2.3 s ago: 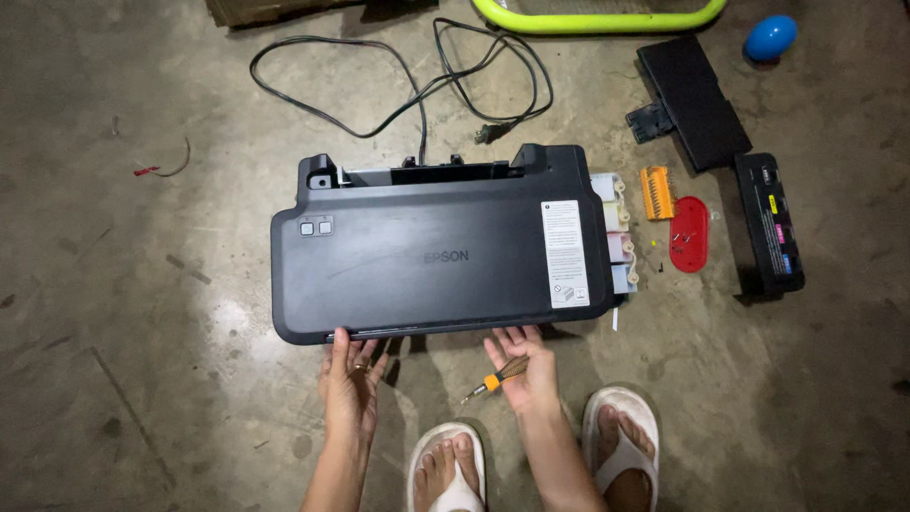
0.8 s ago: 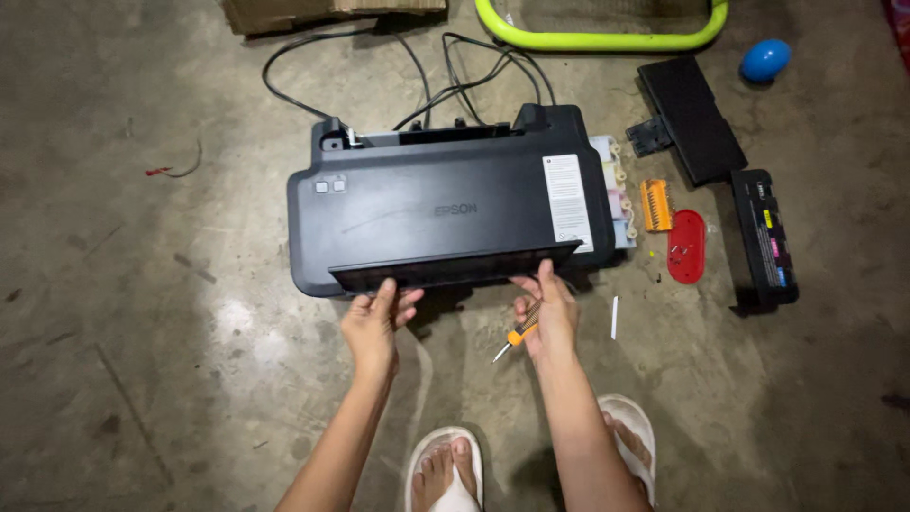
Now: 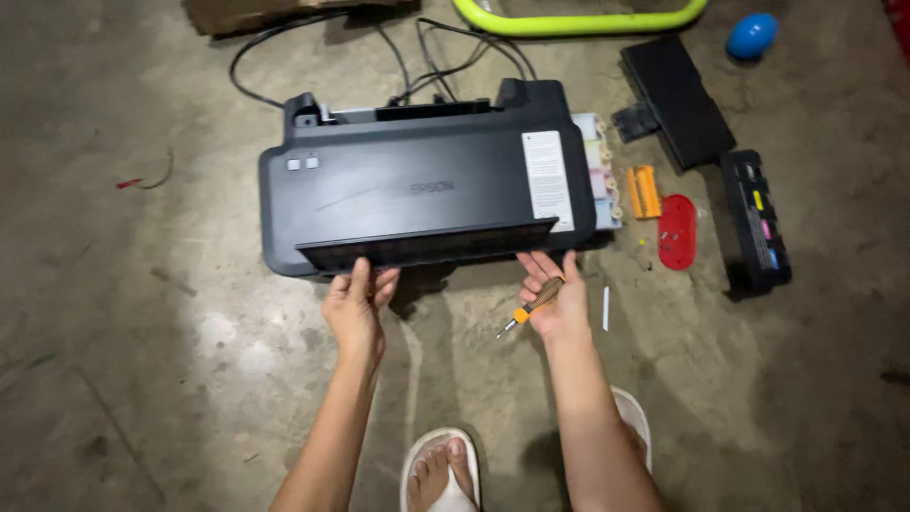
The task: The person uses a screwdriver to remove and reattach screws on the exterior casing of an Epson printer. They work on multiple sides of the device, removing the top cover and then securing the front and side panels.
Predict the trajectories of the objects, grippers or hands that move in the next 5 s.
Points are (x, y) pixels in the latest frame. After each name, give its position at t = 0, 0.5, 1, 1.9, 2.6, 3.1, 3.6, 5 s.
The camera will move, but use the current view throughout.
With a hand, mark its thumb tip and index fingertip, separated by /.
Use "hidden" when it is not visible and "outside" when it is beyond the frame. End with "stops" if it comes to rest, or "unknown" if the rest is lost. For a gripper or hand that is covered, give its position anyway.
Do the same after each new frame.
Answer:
orange and black screwdriver: (526, 310) (517, 305) (557, 303) (558, 309) (477, 336) (393, 340) hidden (374, 319)
left hand: (360, 262)/(365, 273) (364, 264)/(374, 276) (420, 258)/(452, 263) (508, 244)/(526, 250) (426, 265)/(431, 260) (331, 262)/(347, 258) (319, 258)/(335, 255) (293, 280)/(304, 272)
right hand: (573, 248)/(533, 251) (566, 249)/(537, 256) (596, 252)/(574, 255) (571, 257)/(559, 258) (478, 273)/(475, 279) (386, 276)/(381, 288) (375, 265)/(365, 274) (365, 266)/(361, 267)

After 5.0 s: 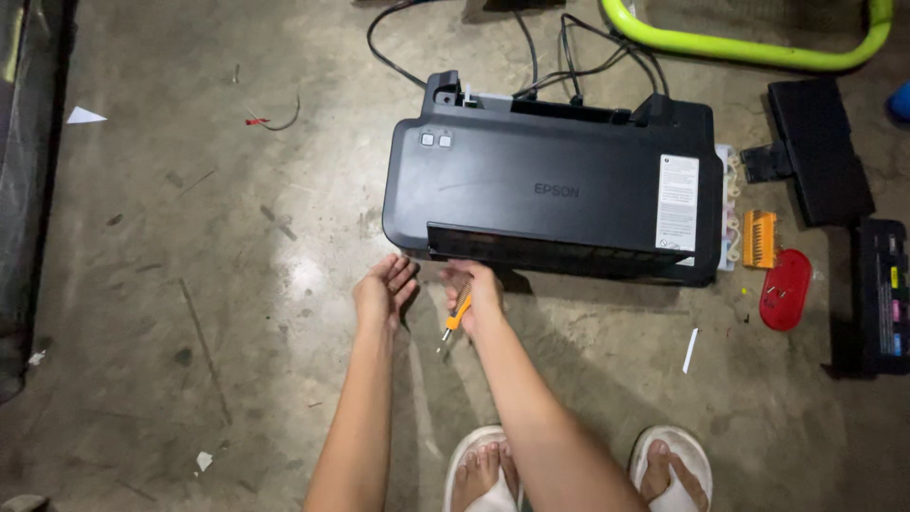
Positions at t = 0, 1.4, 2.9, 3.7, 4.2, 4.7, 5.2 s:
black Epson printer: (552, 186) (529, 213) (539, 203) (520, 194) (522, 192) (525, 188) (522, 200)
orange and black screwdriver: (455, 320) (700, 349) (634, 350) (686, 330) (687, 335) (632, 347) (629, 351)
translucent ink tank unit: (728, 208) (728, 208) (728, 208) (720, 232) (728, 237) stops
left hand: (388, 263)/(398, 257) (611, 355)/(606, 341) (646, 290)/(639, 307) (619, 284)/(616, 295) (621, 285)/(619, 294) (627, 280)/(625, 291) (635, 282)/(635, 295)
right hand: (459, 265)/(454, 265) (712, 365)/(692, 345) (629, 349)/(632, 340) (705, 299)/(701, 297) (713, 304)/(711, 297) (630, 352)/(635, 345) (622, 353)/(633, 342)

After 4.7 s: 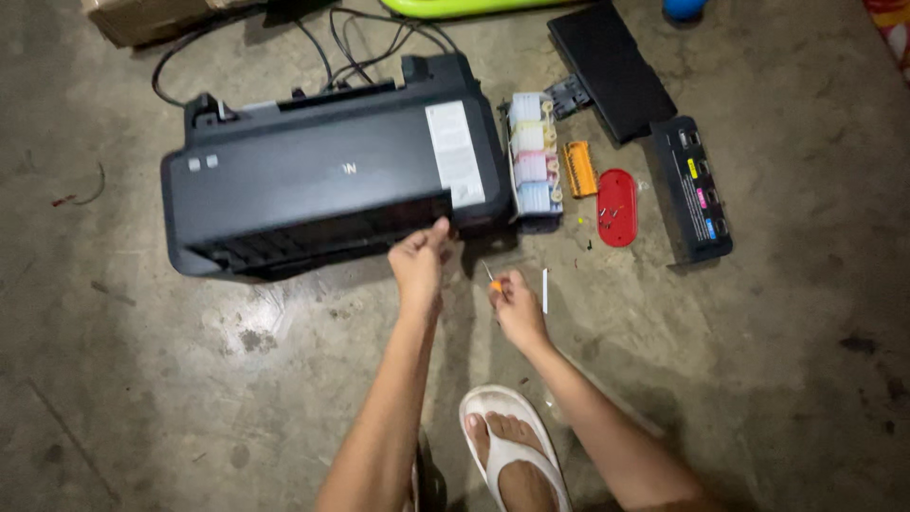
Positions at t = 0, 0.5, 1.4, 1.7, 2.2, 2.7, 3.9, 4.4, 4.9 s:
orange and black screwdriver: (496, 286) (481, 287) (483, 277) (486, 280) (479, 279) (475, 275) (429, 323) (307, 332) (289, 332)
left hand: (443, 221)/(450, 233) (443, 219)/(449, 231) (440, 218)/(446, 230) (441, 217)/(447, 228) (441, 217)/(448, 229) (437, 212)/(444, 220) (331, 362)/(336, 364) (242, 311)/(191, 314) (229, 283)/(145, 225)
right hand: (495, 291)/(498, 283) (474, 291)/(483, 278) (482, 281)/(482, 274) (481, 283)/(487, 268) (473, 281)/(479, 268) (467, 275)/(476, 265) (428, 334)/(423, 314) (292, 335)/(304, 318) (275, 327)/(283, 321)

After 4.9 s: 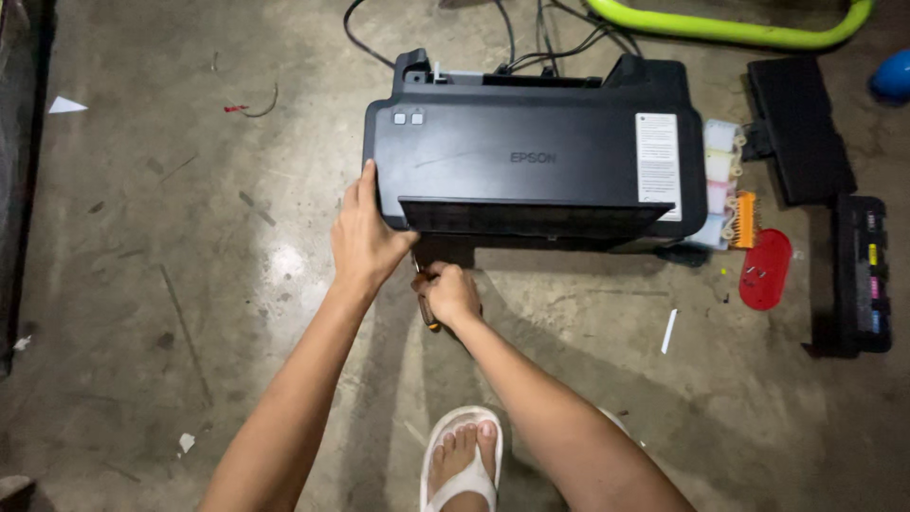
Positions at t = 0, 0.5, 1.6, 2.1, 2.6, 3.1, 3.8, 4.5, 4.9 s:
orange and black screwdriver: (425, 294) (411, 284) (403, 283) (407, 269) (409, 266) (414, 265) (434, 278) (416, 298) (410, 292)
left hand: (410, 235)/(365, 159) (411, 226)/(363, 150) (409, 226)/(362, 149) (407, 222)/(359, 148) (404, 220)/(354, 142) (403, 226)/(354, 147) (413, 244)/(342, 209) (403, 277)/(411, 274) (400, 280)/(399, 263)
right hand: (415, 286)/(421, 281) (413, 276)/(410, 276) (399, 273)/(410, 271) (398, 274)/(413, 268) (400, 272)/(412, 266) (412, 268)/(408, 265) (431, 281)/(428, 261) (430, 279)/(426, 270) (465, 241)/(454, 237)

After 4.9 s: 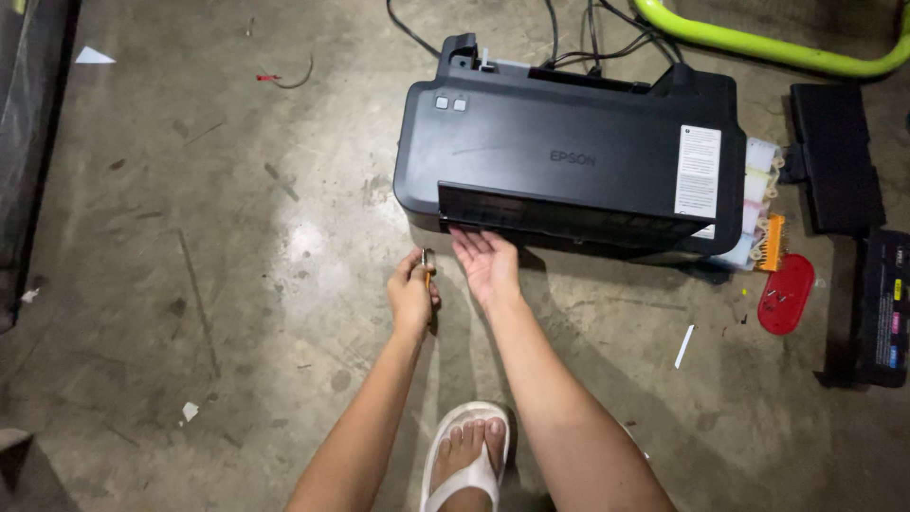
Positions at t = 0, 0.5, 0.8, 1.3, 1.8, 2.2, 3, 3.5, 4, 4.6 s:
orange and black screwdriver: (428, 280) (427, 283) (435, 275) (433, 268) (429, 266) (422, 274) (424, 271) (428, 263) (425, 243) (426, 243)
left hand: (420, 267)/(419, 251) (421, 265)/(422, 251) (429, 256)/(432, 249) (428, 248)/(429, 240) (423, 243)/(424, 233) (414, 239)/(425, 232) (419, 234)/(426, 235) (423, 233)/(429, 235) (422, 229)/(427, 232) (416, 224)/(429, 233)

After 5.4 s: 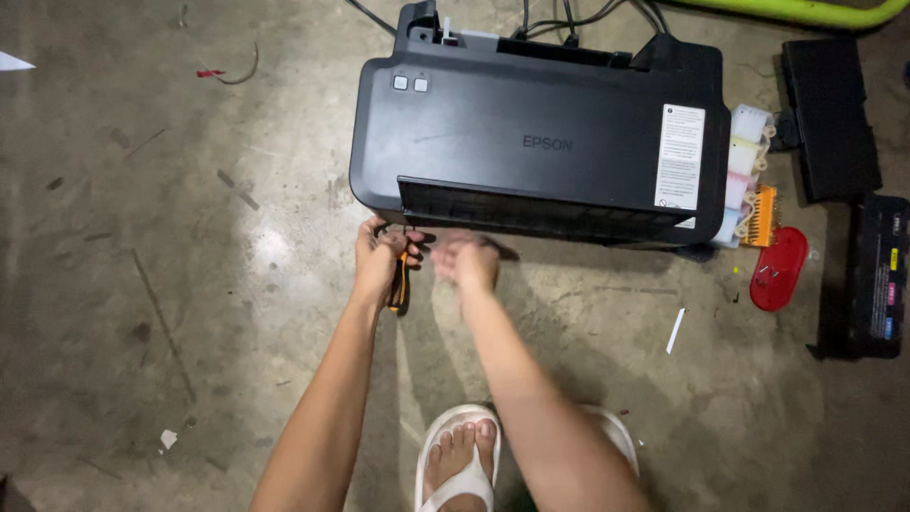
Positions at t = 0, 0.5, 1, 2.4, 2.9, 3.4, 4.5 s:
black Epson printer: (540, 142) (550, 137) (547, 132) (553, 127) (559, 124) (559, 119) (556, 160)
orange and black screwdriver: (401, 273) (413, 266) (405, 261) (410, 258) (406, 240) (408, 238) (600, 288)
left hand: (400, 241)/(390, 219) (384, 223)/(390, 219) (378, 220)/(386, 222) (379, 222)/(384, 222) (393, 228)/(387, 224) (395, 231)/(389, 227) (408, 258)/(408, 264)
right hand: (455, 251)/(448, 239) (409, 276)/(400, 287) (405, 272)/(397, 284) (405, 252)/(407, 239) (407, 234)/(403, 236) (408, 234)/(405, 239) (590, 290)/(577, 288)

